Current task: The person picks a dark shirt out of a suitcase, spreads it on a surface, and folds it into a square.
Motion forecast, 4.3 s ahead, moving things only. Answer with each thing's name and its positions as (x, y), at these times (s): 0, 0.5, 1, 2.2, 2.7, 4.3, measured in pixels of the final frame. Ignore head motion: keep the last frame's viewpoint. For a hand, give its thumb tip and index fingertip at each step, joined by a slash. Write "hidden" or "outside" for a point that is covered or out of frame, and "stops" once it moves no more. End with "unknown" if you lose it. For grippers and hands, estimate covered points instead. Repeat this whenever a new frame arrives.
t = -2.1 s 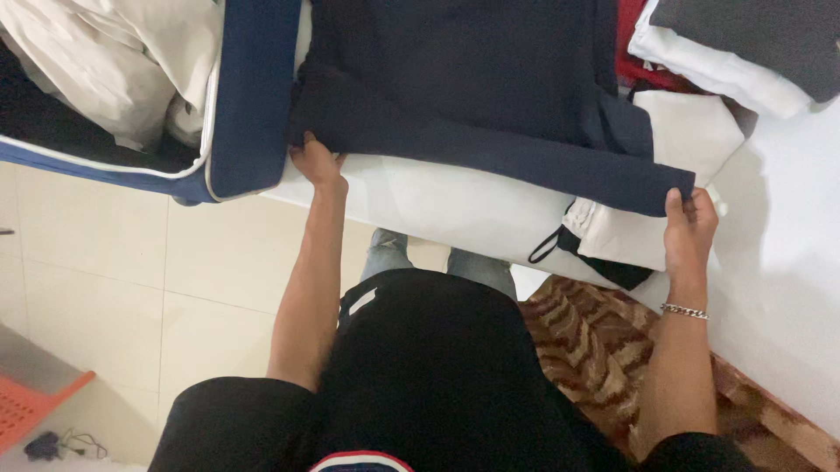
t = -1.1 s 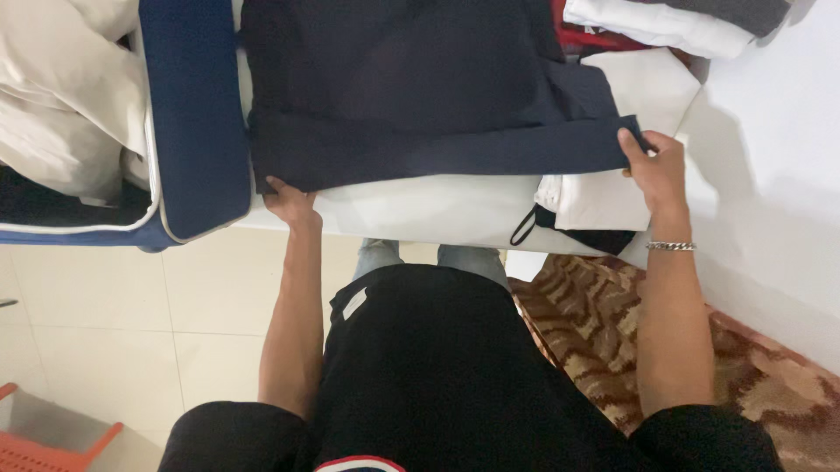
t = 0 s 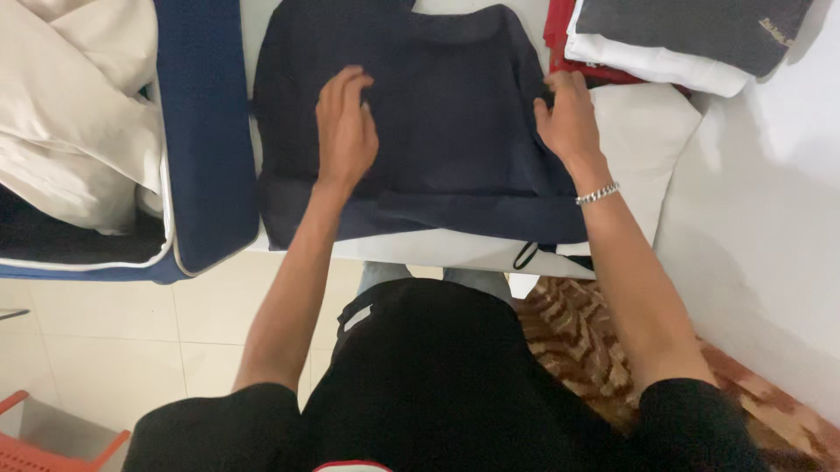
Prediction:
dark navy shirt: (413, 125) (408, 101) (420, 80) (431, 96) (419, 112) (381, 45)
left hand: (360, 113)/(366, 85) outside outside outside (379, 77)/(351, 34) outside
right hand: (538, 105)/(551, 84) (537, 66)/(550, 54) (599, 55)/(619, 43) (524, 91)/(533, 62) (476, 123)/(505, 85) outside

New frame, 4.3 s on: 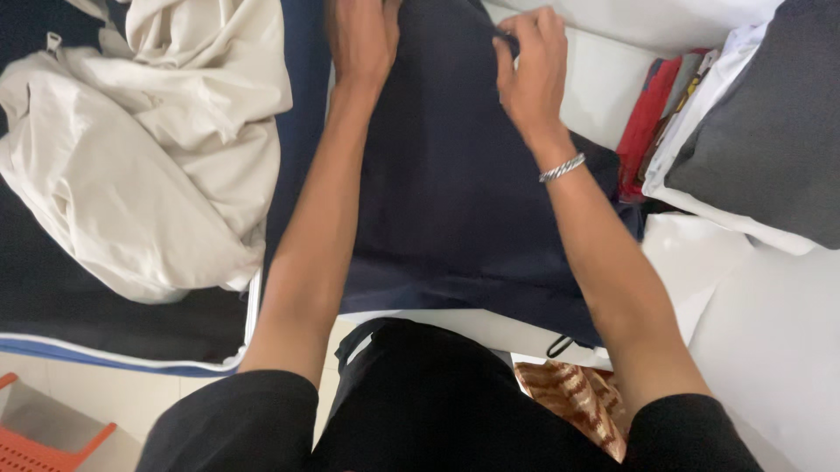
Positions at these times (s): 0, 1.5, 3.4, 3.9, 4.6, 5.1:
dark navy shirt: (453, 184) (462, 221) (485, 211) (505, 209) (493, 222) (480, 229)
left hand: outside (392, 89)/(377, 46) unknown
right hand: (498, 46)/(504, 35) (501, 142)/(515, 102) (670, 254)/(685, 247) (732, 254)/(742, 246) (694, 284)/(695, 290) (678, 305)/(676, 303)

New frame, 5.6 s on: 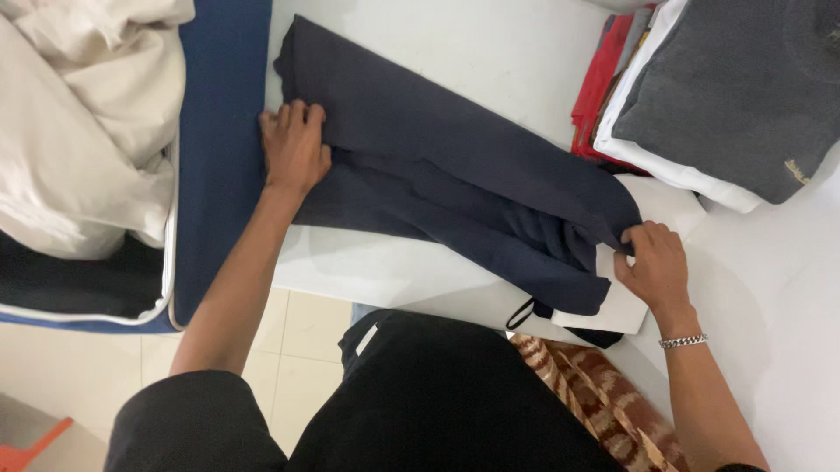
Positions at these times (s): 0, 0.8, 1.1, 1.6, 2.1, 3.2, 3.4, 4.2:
dark navy shirt: (453, 170) (460, 180) (463, 179) (476, 185) (480, 182) (450, 185) (442, 183) (446, 178)
left hand: (320, 147)/(317, 114) (429, 183)/(426, 128) (531, 225)/(559, 181) (598, 207)/(616, 192) (590, 247)/(611, 218) (366, 181)/(355, 177) (369, 176)/(355, 162) (352, 159)/(351, 155)
right hand: (626, 253)/(627, 243) (663, 225)/(681, 207) (611, 233)/(660, 234) (652, 232)/(675, 226) (703, 237)/(697, 235) (531, 261)/(543, 255) (535, 271)/(558, 256) (619, 254)/(623, 263)

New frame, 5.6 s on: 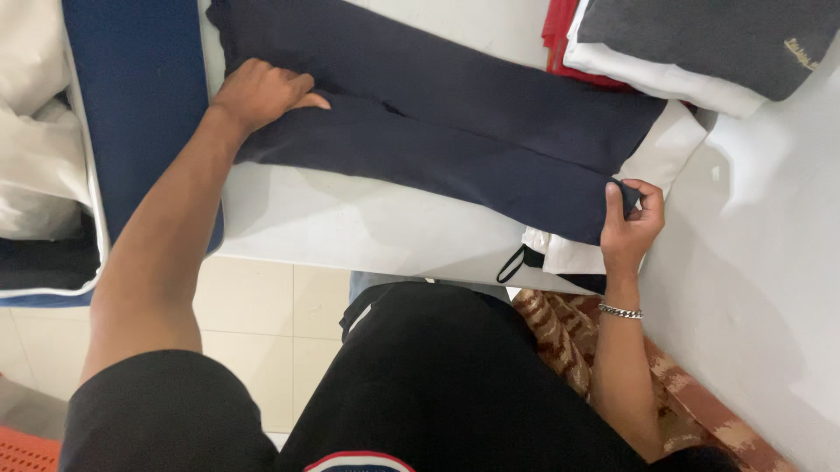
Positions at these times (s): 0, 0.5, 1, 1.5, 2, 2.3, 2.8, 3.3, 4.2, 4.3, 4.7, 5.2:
dark navy shirt: (427, 115) (426, 119) (423, 115) (396, 107) (346, 77) (338, 66) (317, 57) (313, 50) (351, 37) (361, 46) (359, 37) (365, 55)
left hand: (324, 109)/(294, 95) (292, 59)/(270, 49) (458, 150)/(463, 115) (503, 137)/(506, 115) (427, 66)/(438, 52) (421, 60)/(416, 30) (448, 57)/(473, 21) (413, 57)/(419, 3) (402, 65)/(410, 32) (348, 35)/outside outside outside
right hand: (613, 186)/(625, 183) (589, 178)/(614, 178) (609, 159)/(619, 165) (567, 133)/(582, 133) (411, 130)/(426, 114) (481, 133)/(508, 134) (423, 96)/(451, 73) (452, 124)/(494, 122) (460, 157)/(496, 148) (463, 177)/(501, 171) (373, 210)/(391, 207) (393, 168)/(421, 136)

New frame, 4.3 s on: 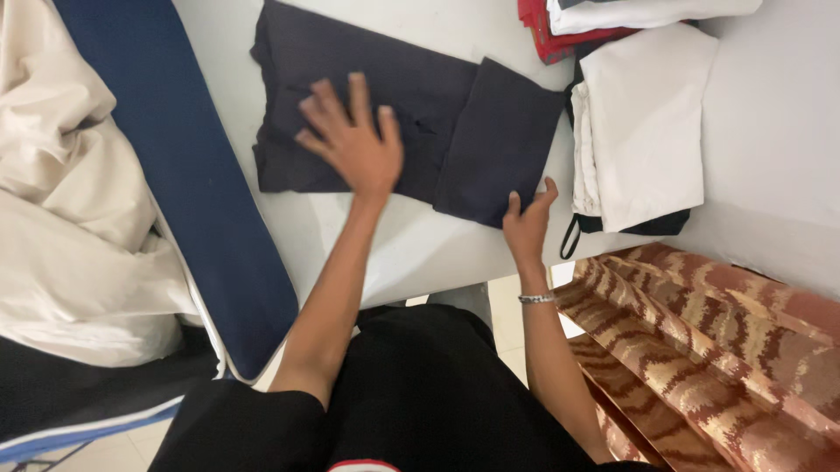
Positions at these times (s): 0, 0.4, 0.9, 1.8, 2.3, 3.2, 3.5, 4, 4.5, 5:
dark navy shirt: (400, 118) (399, 111) (406, 124) (445, 140) (459, 143) (418, 124) (418, 123) (424, 140) (437, 177) (450, 196)
left hand: (389, 113)/(363, 80) (381, 59)/(369, 11) (406, 70)/(371, 31) (437, 249)/(415, 222) (439, 250)/(415, 226) (443, 240)/(430, 212) (447, 260)/(430, 222) (437, 267)/(431, 235) (438, 289)/(436, 268) (406, 264)/(409, 255)
right hand: (514, 197)/(546, 180) (443, 252)/(455, 244) (459, 209)/(476, 174) (511, 215)/(514, 182) (535, 236)/(553, 200) (462, 231)/(466, 199) (456, 245)/(460, 208) (498, 251)/(478, 227) (507, 280)/(492, 265) (522, 219)/(515, 203)

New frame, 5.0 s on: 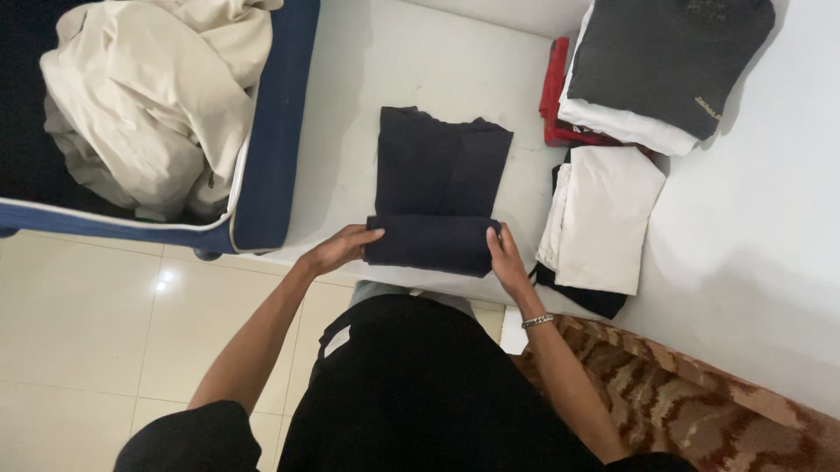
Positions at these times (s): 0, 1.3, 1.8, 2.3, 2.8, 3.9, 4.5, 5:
dark navy shirt: (438, 194) (441, 170) (442, 180) (446, 164) (444, 171) (437, 171) (485, 150) (455, 169)
left hand: (383, 236)/(387, 237) (401, 148)/(383, 148) (388, 187)/(384, 190) (400, 151)/(400, 154) (393, 140)/(387, 147) (373, 161)/(360, 136) (449, 158)/(458, 152) (402, 158)/(409, 161)
right hand: (490, 232)/(489, 224) (479, 159)/(489, 160) (484, 206)/(485, 206) (498, 170)/(498, 167) (496, 161)/(506, 160) (490, 182)/(510, 178) (483, 156)/(500, 127) (418, 206)/(425, 198)

